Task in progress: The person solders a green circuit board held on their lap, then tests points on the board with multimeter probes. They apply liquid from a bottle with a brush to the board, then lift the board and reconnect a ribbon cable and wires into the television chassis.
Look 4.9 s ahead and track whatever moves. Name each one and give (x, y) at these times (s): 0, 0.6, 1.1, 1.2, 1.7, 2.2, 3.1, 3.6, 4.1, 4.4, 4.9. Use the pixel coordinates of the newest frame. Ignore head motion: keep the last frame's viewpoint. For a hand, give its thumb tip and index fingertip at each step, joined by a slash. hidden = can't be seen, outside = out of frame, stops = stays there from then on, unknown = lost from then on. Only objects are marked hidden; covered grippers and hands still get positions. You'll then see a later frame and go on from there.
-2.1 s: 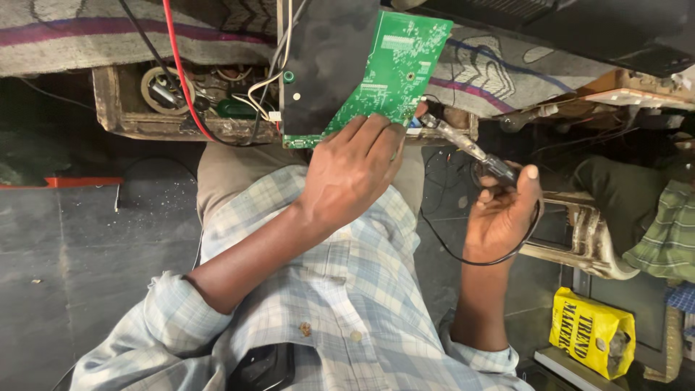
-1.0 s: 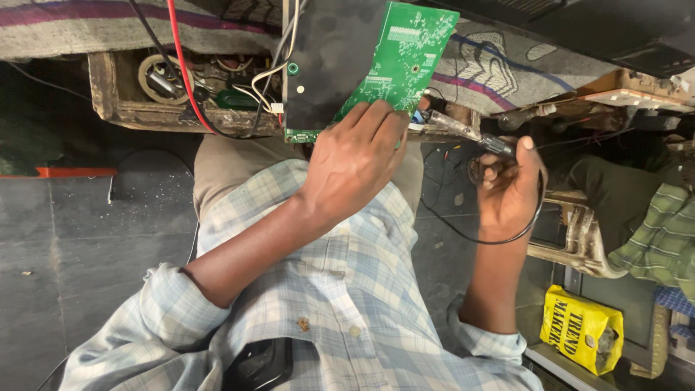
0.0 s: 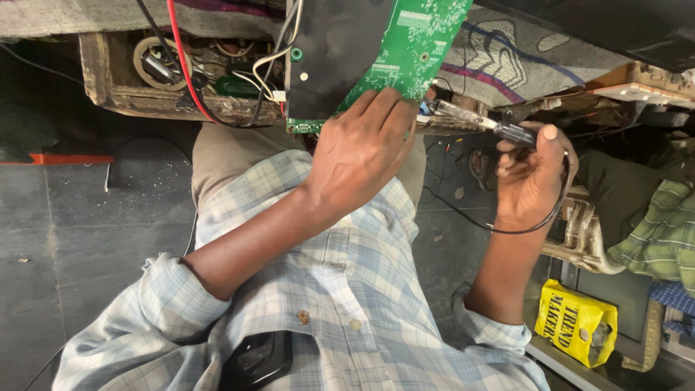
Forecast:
soldering iron with black handle: (496, 128) (467, 146) (461, 144) (458, 145) (417, 167) (401, 176) (453, 214) (429, 210) (415, 208) (407, 197) (399, 193)
green solder wire spool: hidden hidden hidden hidden hidden hidden (369, 227) (390, 234) (356, 179) (356, 172) (356, 170)
left hand: (409, 125)/(409, 110) (379, 143)/(379, 130) (374, 140)/(376, 126) (369, 143)/(371, 129) (340, 170)/(336, 164) (338, 182)/(334, 179) (385, 234)/(384, 226) (392, 240)/(405, 232) (364, 176)/(371, 171) (363, 165)/(371, 163) (362, 163)/(369, 161)
right hand: (554, 130)/(530, 128) (517, 149)/(498, 147) (511, 146)/(492, 144) (505, 149)/(487, 147) (451, 172)/(439, 169) (431, 181)/(420, 178) (464, 260)/(470, 234) (410, 231)/(426, 231) (415, 244)/(433, 218) (421, 223)/(423, 204) (414, 217)/(413, 198)

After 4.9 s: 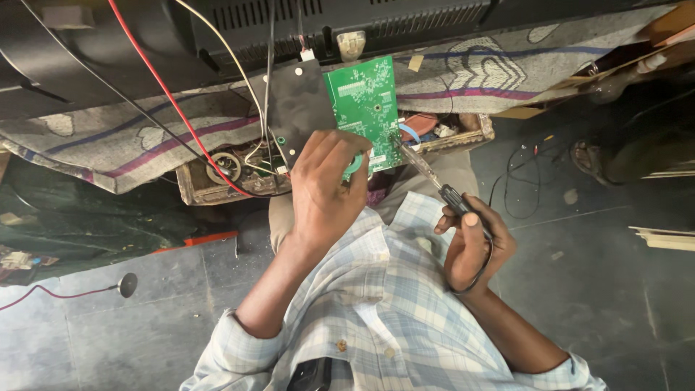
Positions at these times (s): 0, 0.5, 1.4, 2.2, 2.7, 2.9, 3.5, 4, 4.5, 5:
green solder wire spool: (353, 165) (356, 165) (363, 165) (361, 167) (362, 167) (362, 167) (368, 167) (372, 167) hidden hidden
left hand: (362, 156)/(363, 149) (364, 156)/(365, 148) (367, 158)/(372, 148) (366, 160)/(369, 151) (366, 160)/(372, 149) (368, 158)/(371, 149) (372, 159)/(376, 149) (374, 161)/(380, 149) (378, 160)/(383, 145) (381, 160)/(385, 145)

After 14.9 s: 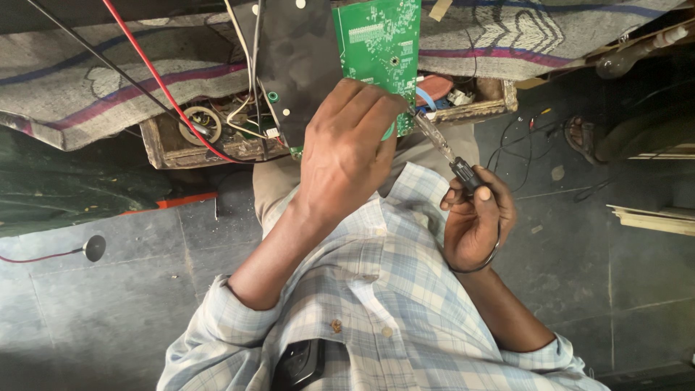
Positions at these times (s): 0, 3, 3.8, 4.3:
green solder wire spool: (388, 131) (206, 137) stops
red multimeter probe with lead: hidden hidden (342, 166) (386, 218)
black multimeter probe with lead: hidden hidden (332, 183) (385, 190)
left hand: (390, 128)/(402, 104) (190, 175)/(180, 168) (317, 212)/(324, 203) (274, 320)/(299, 327)
right hand: (486, 192)/(480, 168) (535, 191)/(525, 184) (330, 184)/(347, 178) (390, 202)/(396, 193)

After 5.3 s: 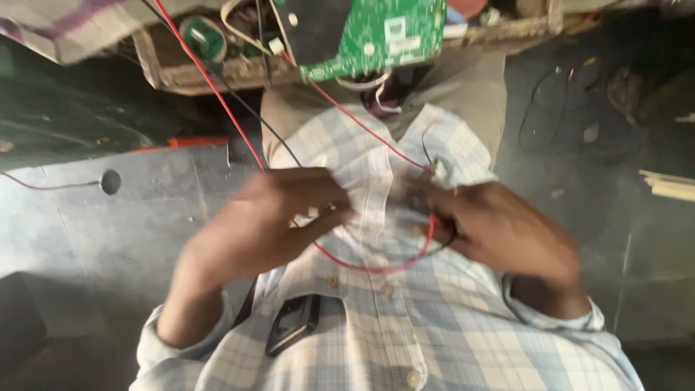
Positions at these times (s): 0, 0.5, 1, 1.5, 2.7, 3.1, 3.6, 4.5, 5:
red multimeter probe with lead: (432, 222) (458, 274) (460, 142) (438, 90) (447, 82) (456, 87) (469, 67) (467, 67) (470, 57)
black multimeter probe with lead: (410, 199) (406, 189) (261, 149) (350, 96) (360, 89) (358, 89) (361, 85) (365, 96) (367, 85)
left hand: (348, 217)/(349, 197) (404, 180)/(410, 166) (278, 138)/(282, 97) (380, 69)/(386, 26) (393, 59)/(401, 30) (396, 58)/(404, 29) (398, 58)/(407, 30) (396, 70)/(412, 37) (392, 59)/(412, 19)
right hand: (423, 237)/(407, 176) (433, 247)/(451, 243) (448, 99)/(458, 82) (420, 48)/(432, 32) (423, 44)/(436, 31) (428, 48)/(443, 34) (435, 44)/(445, 29) (434, 48)/(444, 32) (439, 35)/(451, 20)

